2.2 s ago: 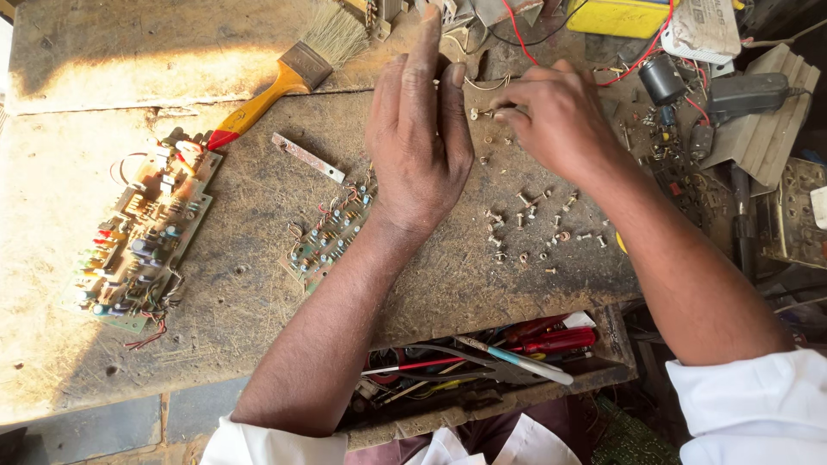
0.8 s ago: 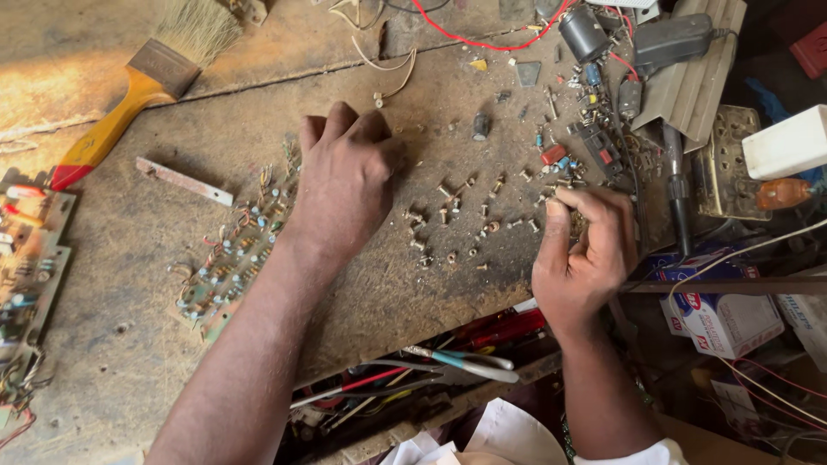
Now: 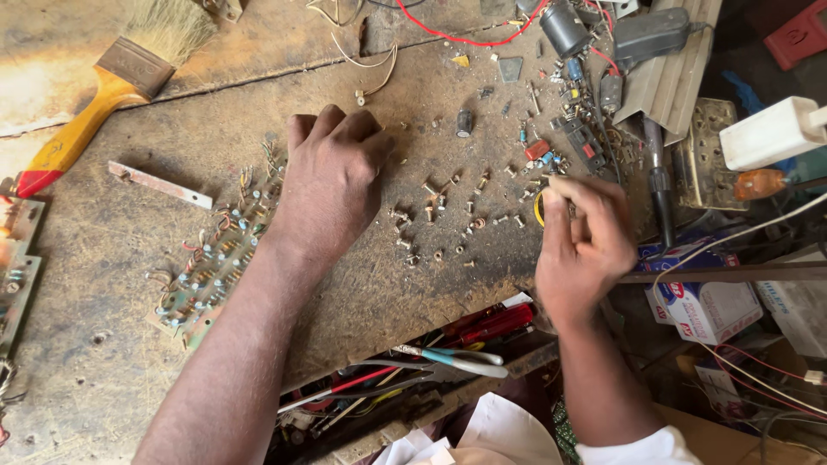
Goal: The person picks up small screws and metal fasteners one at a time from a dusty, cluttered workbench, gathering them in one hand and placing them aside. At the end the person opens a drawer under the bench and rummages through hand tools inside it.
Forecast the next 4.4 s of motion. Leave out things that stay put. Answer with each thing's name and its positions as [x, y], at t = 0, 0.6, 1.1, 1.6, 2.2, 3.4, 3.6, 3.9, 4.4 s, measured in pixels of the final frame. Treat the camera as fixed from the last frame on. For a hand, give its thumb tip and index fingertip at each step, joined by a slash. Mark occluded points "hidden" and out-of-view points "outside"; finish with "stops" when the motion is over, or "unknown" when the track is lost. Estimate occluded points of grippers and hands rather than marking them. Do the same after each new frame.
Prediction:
small metal screw: hidden hidden [534, 113] [450, 153] [453, 138] [455, 153] [455, 157] [456, 161] [458, 164]
left hand: [371, 167]/[388, 148] [397, 162]/[403, 145] [413, 151]/[419, 129] [429, 182]/[451, 147] [432, 146]/[438, 138] [447, 167]/[453, 155] [445, 169]/[450, 158] [445, 171]/[448, 159] [448, 176]/[456, 161]
right hand: [553, 194]/[557, 180] [543, 126]/[526, 116] [539, 115]/[536, 105] [466, 156]/[458, 151] [466, 153]/[466, 130] [467, 162]/[467, 147] [469, 163]/[465, 150] [468, 157]/[459, 154] [471, 151]/[466, 169]

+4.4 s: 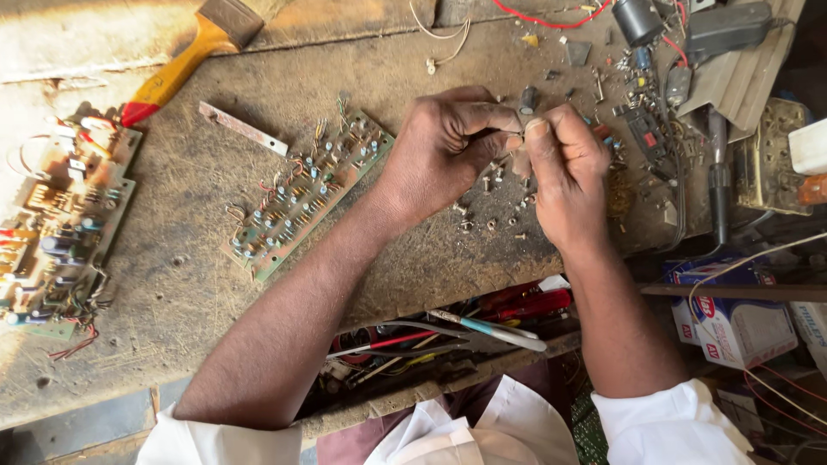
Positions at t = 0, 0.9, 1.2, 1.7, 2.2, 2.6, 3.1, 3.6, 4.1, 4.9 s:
left hand: [512, 143]/[523, 128] [517, 148]/[534, 120] [478, 68]/[486, 65] [412, 22]/[412, 19] [425, 39]/[420, 41] [441, 57]/[441, 53] [462, 77]/[457, 75] [467, 86]/[463, 82] [470, 89]/[466, 86] [474, 95]/[473, 88]
right hand: [536, 122]/[526, 141] [538, 123]/[527, 155] [553, 114]/[544, 131] [526, 107]/[521, 88] [510, 74]/[506, 71] [673, 98]/[671, 88] [649, 142]/[648, 128] [604, 138]/[602, 130] [694, 128]/[694, 119] [631, 159]/[632, 140]

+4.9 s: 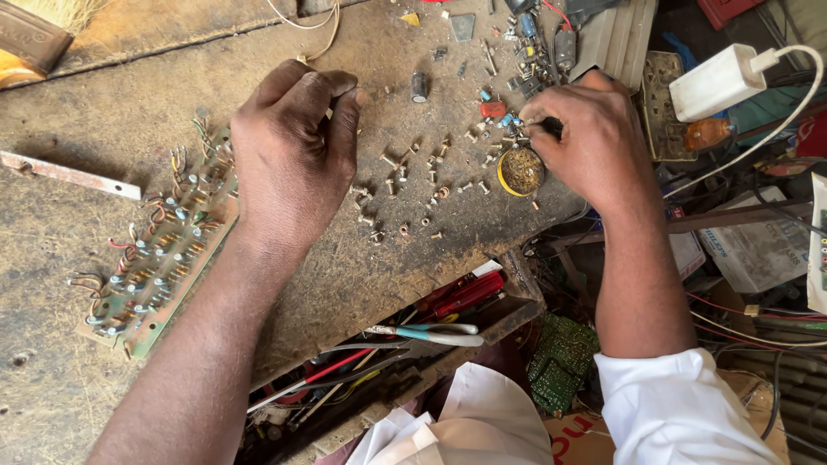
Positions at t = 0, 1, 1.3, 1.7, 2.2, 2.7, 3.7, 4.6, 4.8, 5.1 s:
small metal screw: [522, 124] [389, 106] [386, 108] [393, 97] [387, 101] [398, 104] [400, 115] [410, 118] [403, 114] [410, 119]
left hand: [352, 95]/[348, 87] [384, 119]/[393, 112] [375, 113]/[387, 107] [368, 98]/[378, 94] [378, 103]/[390, 99] [387, 112]/[397, 98] [392, 125]/[395, 114] [401, 132]/[404, 120] stops
right hand: [533, 131]/[529, 113] [397, 124]/[406, 103] [398, 117]/[408, 102] [411, 109]/[411, 91] [396, 114]/[398, 95] [407, 114]/[410, 94] [411, 126]/[409, 120] [425, 100]/[407, 131] [419, 111]/[416, 123] [428, 101]/[419, 141]

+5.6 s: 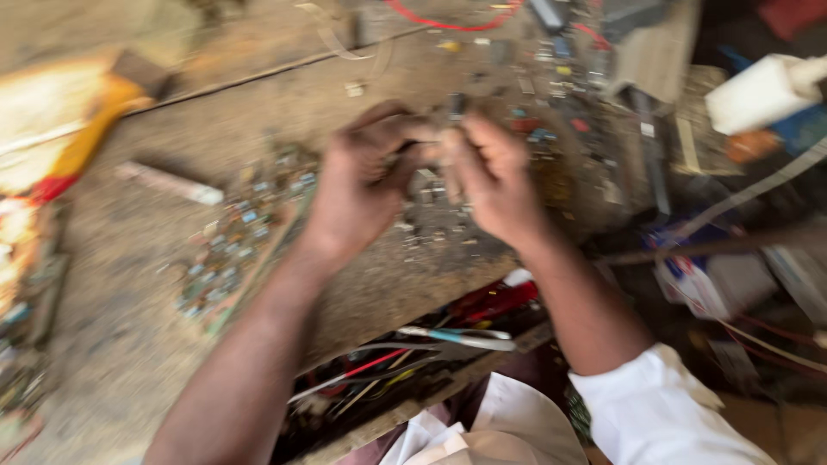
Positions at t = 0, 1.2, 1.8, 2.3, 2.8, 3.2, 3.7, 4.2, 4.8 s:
left hand: [432, 151]/[441, 139] [393, 164]/[398, 154] [404, 174]/[404, 159] [397, 168]/[394, 161] [442, 174]/[450, 158] [431, 169]/[436, 154] [411, 136]/[411, 142] [420, 144]/[422, 145] [423, 145]/[432, 132]
right hand: [452, 136]/[439, 152] [555, 147]/[559, 137] [580, 130]/[574, 124] [571, 150]/[567, 142] [466, 172]/[473, 165] [448, 166]/[448, 151] [586, 152]/[581, 139] [601, 168]/[596, 156] [567, 160]/[570, 147]

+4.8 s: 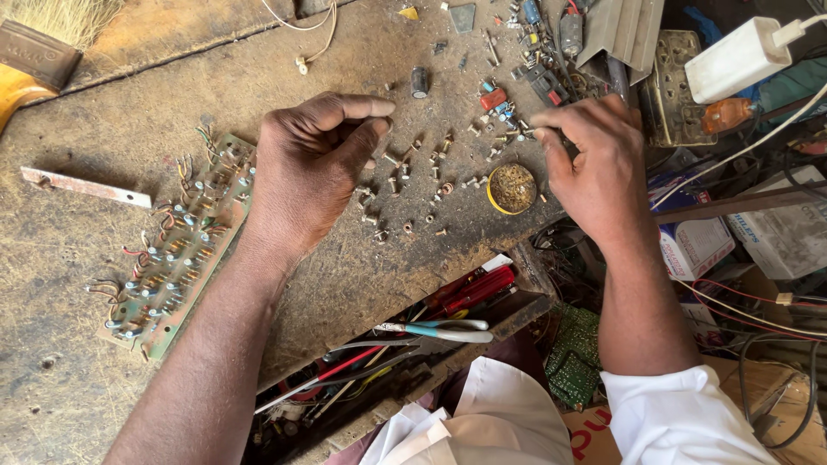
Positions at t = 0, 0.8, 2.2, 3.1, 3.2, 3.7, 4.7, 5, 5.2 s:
short silver bolt: hidden hidden [503, 145] [511, 142] [498, 142] [446, 150] [447, 157] stops
left hand: [383, 129]/[392, 113] [381, 122]/[393, 114] [373, 118]/[390, 139] [415, 192]/[431, 194] [416, 166]/[435, 158] [423, 155]/[440, 144] [432, 168]/[440, 155] stops
right hand: [539, 137]/[542, 123] [540, 135]/[543, 121] [507, 147]/[514, 140] [517, 147]/[525, 128] [504, 152]/[512, 134] [453, 166]/[459, 149] stops

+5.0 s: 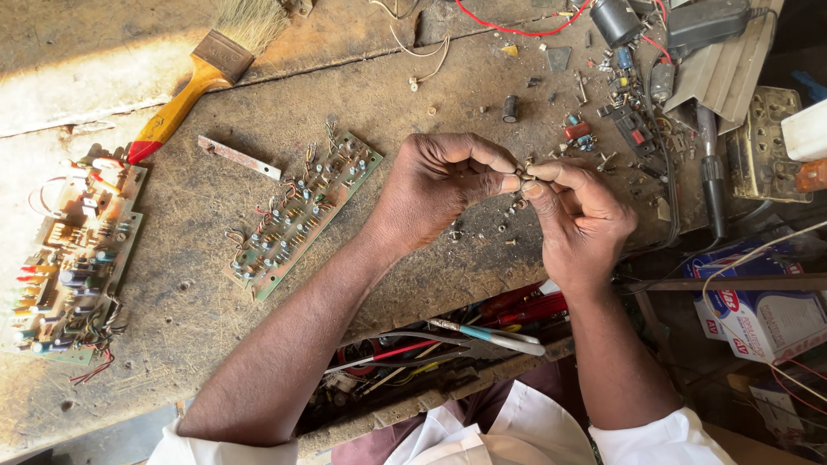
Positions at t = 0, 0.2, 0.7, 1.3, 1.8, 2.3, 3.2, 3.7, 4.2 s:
left hand: [511, 186]/[514, 175] [511, 186]/[513, 176] [511, 189]/[514, 180] [513, 192]/[519, 183] [517, 192]/[515, 181] [520, 190]/[519, 182] [483, 127]/[491, 130] [457, 130]/[453, 130] [449, 122]/[444, 94]
right hand: [528, 183]/[538, 170] [529, 185]/[539, 171] [532, 181]/[530, 175] [540, 181]/[531, 193] [557, 178]/[539, 192] [556, 177]/[541, 195] [596, 177]/[598, 174] [603, 194]/[613, 179] [625, 183]/[630, 161]

